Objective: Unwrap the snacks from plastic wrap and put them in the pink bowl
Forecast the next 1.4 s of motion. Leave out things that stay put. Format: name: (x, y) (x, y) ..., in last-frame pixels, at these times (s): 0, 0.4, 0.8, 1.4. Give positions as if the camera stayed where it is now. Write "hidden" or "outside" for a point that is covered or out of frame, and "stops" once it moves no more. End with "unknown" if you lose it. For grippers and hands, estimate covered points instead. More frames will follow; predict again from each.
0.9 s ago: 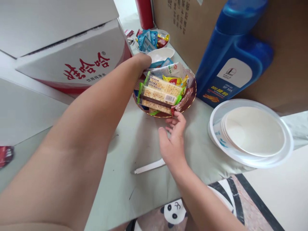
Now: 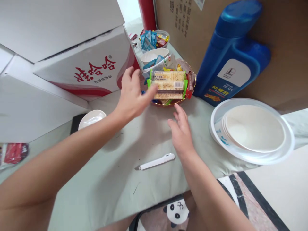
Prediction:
pink gold-rimmed bowl of snacks: (168, 82) (166, 82) (165, 74) (165, 63)
white paper bowl with blue print: (155, 58) (155, 58) (152, 54) (150, 47)

